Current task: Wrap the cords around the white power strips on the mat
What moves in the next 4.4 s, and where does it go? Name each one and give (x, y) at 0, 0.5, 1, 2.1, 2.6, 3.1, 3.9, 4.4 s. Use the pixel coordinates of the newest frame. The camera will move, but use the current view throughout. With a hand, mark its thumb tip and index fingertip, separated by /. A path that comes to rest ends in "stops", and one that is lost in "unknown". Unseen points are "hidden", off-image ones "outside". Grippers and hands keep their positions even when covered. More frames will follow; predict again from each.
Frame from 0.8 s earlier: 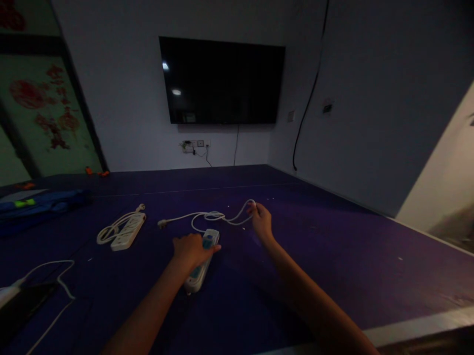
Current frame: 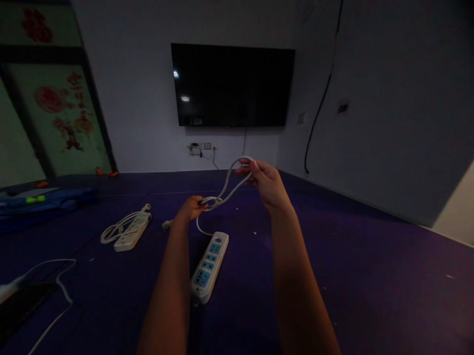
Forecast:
left hand: (209, 207)/(207, 208) (197, 181)/(196, 191) (199, 176)/(200, 185) (214, 180)/(212, 188) (206, 179)/(205, 192) (213, 172)/(213, 186) (177, 161)/(184, 164) (168, 167)/(176, 169)
right hand: (251, 160)/(239, 162) (270, 168)/(264, 174) (246, 170)/(246, 175) (220, 192)/(229, 172) (225, 183)/(221, 179) (224, 177)/(230, 167) (231, 189)/(229, 191) (257, 216)/(254, 208)

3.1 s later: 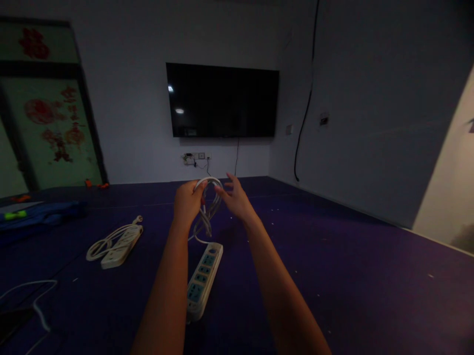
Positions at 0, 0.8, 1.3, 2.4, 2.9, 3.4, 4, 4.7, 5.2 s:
left hand: (206, 181)/(206, 195) (171, 171)/(178, 174) (162, 177)/(170, 179) (202, 170)/(208, 178) (169, 169)/(178, 168) (185, 164)/(193, 159) (228, 176)/(230, 164) (222, 255)/(223, 241) (215, 263)/(215, 254)
right hand: (217, 186)/(223, 176) (224, 197)/(223, 200) (251, 224)/(247, 216) (229, 181)/(227, 183) (261, 207)/(261, 204) unknown

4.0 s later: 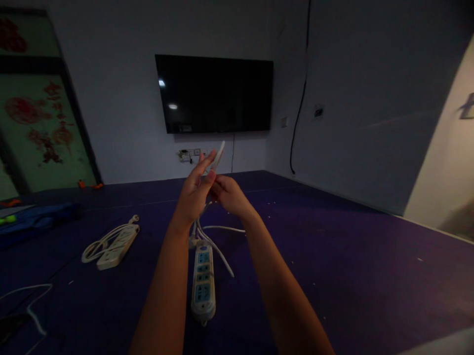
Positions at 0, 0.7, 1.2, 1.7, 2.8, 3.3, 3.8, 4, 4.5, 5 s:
white power strip with blue sockets and cord: (204, 277) (203, 276) (204, 277) (202, 276) (206, 276) (201, 260) (204, 274) stops
left hand: (219, 171)/(221, 160) (217, 251)/(219, 237) (211, 259)/(211, 250) (203, 227)/(207, 227) (225, 209)/(229, 194) (237, 263)/(239, 257) (214, 208)/(216, 210) (197, 198)/(199, 200) (183, 201)/(184, 199) (184, 201)/(184, 200)
right hand: (205, 180)/(207, 192) (262, 155)/(251, 163) (266, 157)/(254, 163) (267, 165)/(256, 170) (261, 183)/(257, 186) (281, 197)/(280, 197) unknown

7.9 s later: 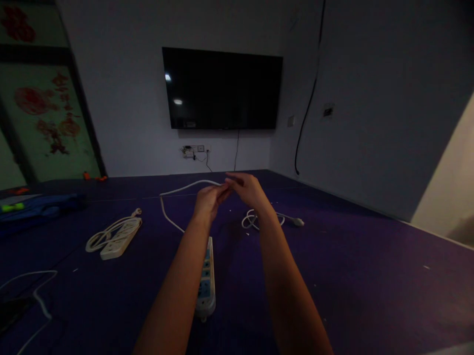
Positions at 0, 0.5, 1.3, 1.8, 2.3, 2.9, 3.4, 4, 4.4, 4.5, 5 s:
white power strip with blue sockets and cord: (207, 273) (204, 271) (203, 243) (208, 194) (205, 181) (193, 174) (194, 189) (222, 214) (220, 214) (221, 213) (219, 209)
left hand: (231, 185)/(227, 187) (226, 226)/(220, 221) (212, 226)/(211, 193) (227, 194)/(227, 155) (212, 196)/(202, 177) (206, 186)/(192, 178) (197, 202)/(194, 185) (214, 235)/(225, 215) (216, 233)/(226, 213) (217, 232)/(225, 212) (219, 227)/(225, 207)
right hand: (225, 182)/(223, 176) (260, 191)/(261, 196) (256, 190)/(254, 196) (229, 179)/(238, 165) (248, 165)/(247, 162) (222, 181)/(216, 186) (212, 194)/(223, 204) (230, 184)/(238, 194) (228, 182)/(228, 193) (228, 181)/(227, 193) (232, 175)/(228, 186)

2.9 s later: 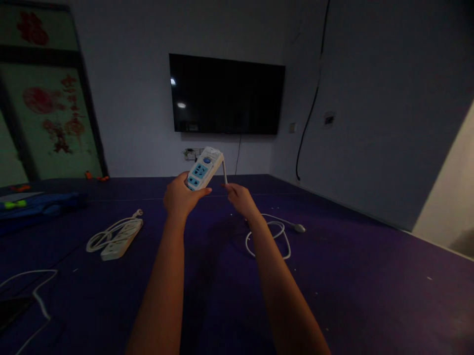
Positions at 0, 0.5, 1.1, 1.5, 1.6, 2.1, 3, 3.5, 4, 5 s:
white power strip with blue sockets and cord: (197, 177) (198, 192) (225, 218) (224, 218) (225, 217) (222, 213) (191, 184) (196, 191) (212, 198) (219, 199)
left hand: (211, 189)/(197, 180) (200, 205)/(197, 188) (218, 238)/(229, 219) (220, 237)/(229, 216) (221, 236)/(229, 216) (223, 231)/(228, 211) (200, 193)/(189, 185) (198, 200)/(194, 187) (206, 207)/(217, 192) (227, 220)/(230, 194)
right hand: (225, 185)/(220, 190) (216, 197)/(227, 208) (235, 188)/(242, 198) (232, 186)/(232, 197) (232, 185)/(231, 196) (236, 179)/(231, 190) (216, 196)/(220, 208) (222, 190)/(223, 194) (233, 189)/(235, 191) (237, 175)/(231, 186)

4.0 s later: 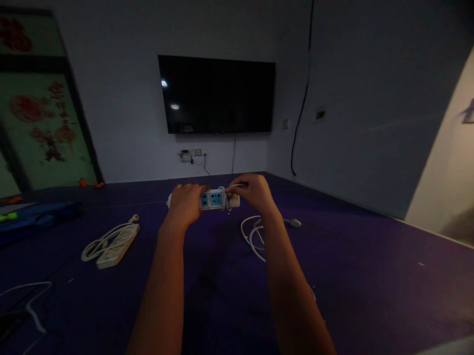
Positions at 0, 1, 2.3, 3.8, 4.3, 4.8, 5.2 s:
white power strip with blue sockets and cord: (205, 199) (211, 200) (174, 193) (215, 206) (207, 178) (165, 186) (184, 191)
left hand: (200, 209)/(210, 192) (219, 220)/(222, 194) (176, 201)/(170, 190) (206, 213)/(225, 196) (216, 194)/(207, 171) (179, 192)/(163, 180) (187, 200)/(181, 185)
right hand: (225, 189)/(228, 190) (228, 175)/(224, 185) (203, 194)/(205, 195) (234, 180)/(230, 186) (214, 178)/(209, 188) (200, 200)/(205, 210) (208, 192)/(211, 196)

